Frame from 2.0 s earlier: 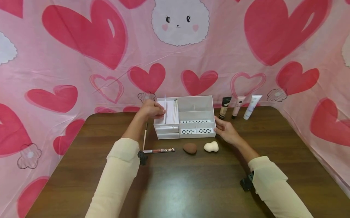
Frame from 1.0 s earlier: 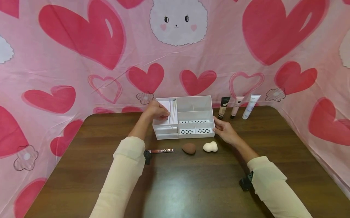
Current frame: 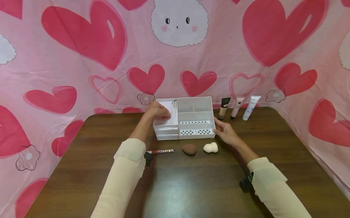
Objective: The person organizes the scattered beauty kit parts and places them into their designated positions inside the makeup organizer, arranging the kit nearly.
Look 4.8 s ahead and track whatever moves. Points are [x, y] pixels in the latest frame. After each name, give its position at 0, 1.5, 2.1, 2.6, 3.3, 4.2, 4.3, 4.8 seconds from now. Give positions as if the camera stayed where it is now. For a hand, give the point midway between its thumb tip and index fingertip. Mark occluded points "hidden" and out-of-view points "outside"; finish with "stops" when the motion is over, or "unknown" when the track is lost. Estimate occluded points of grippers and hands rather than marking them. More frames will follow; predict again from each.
left hand: [169, 115] [154, 112] [147, 122] [145, 132] [144, 141] stops

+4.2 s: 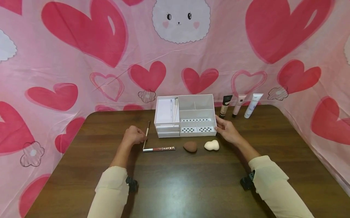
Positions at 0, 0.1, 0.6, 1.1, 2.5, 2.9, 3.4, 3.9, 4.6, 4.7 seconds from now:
beige makeup brush with brown tip: [147, 135] [147, 135] [146, 135] [146, 134] [150, 127] [150, 123] [150, 116] [154, 110] [160, 106] [161, 105]
left hand: [144, 140] [144, 139] [145, 139] [145, 138] [150, 131] [151, 127] [150, 120] [154, 115] [159, 108] [160, 108]

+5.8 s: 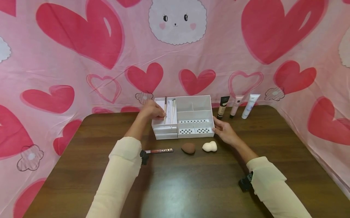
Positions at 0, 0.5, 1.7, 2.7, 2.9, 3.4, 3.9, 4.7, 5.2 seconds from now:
left hand: [164, 115] [165, 115] [156, 107] [153, 117] stops
right hand: [213, 123] [213, 123] [213, 123] [213, 123] [213, 123] [213, 123] [214, 122] [199, 123] [177, 140]

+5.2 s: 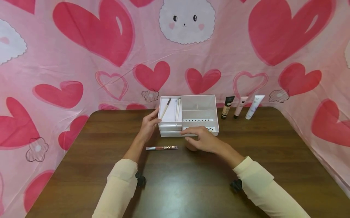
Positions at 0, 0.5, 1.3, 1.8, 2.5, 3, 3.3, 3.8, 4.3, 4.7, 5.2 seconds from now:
brown makeup pencil with silver cap: [162, 148] [162, 148] [160, 148] [160, 147] [160, 148] [162, 144] [164, 141] [168, 135] [171, 131] [176, 126] [187, 117]
right hand: [183, 137] [170, 144] [159, 151] [159, 150] [161, 149] [163, 146] [166, 143] [170, 137] [172, 133] [176, 128] [189, 118]

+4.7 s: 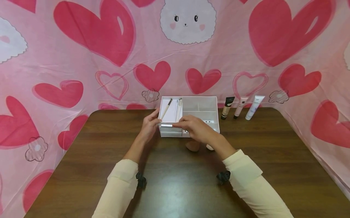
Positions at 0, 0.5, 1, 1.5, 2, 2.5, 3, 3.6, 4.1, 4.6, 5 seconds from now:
brown makeup pencil with silver cap: [176, 126] [188, 117] [195, 113] [196, 115] [196, 117] [195, 120] [195, 121] [195, 121] [195, 122] hidden hidden
right hand: [177, 128] [189, 118] [196, 115] [197, 116] [197, 117] [197, 119] [198, 121] [198, 121] [198, 120] [197, 117] [197, 117]

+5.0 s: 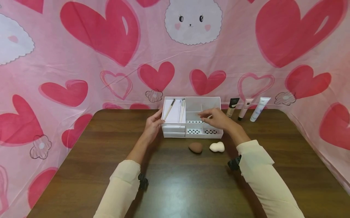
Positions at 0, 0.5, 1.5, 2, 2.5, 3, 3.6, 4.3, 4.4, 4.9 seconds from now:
brown teardrop makeup sponge: [195, 147] [195, 147] [195, 147] [195, 147] [195, 147] [194, 147] [195, 135] [196, 127] [196, 127] [194, 128]
right hand: [201, 118] [200, 127] [195, 147] [196, 150] [196, 149] [196, 148] [198, 136] [199, 128] [198, 127] [195, 128]

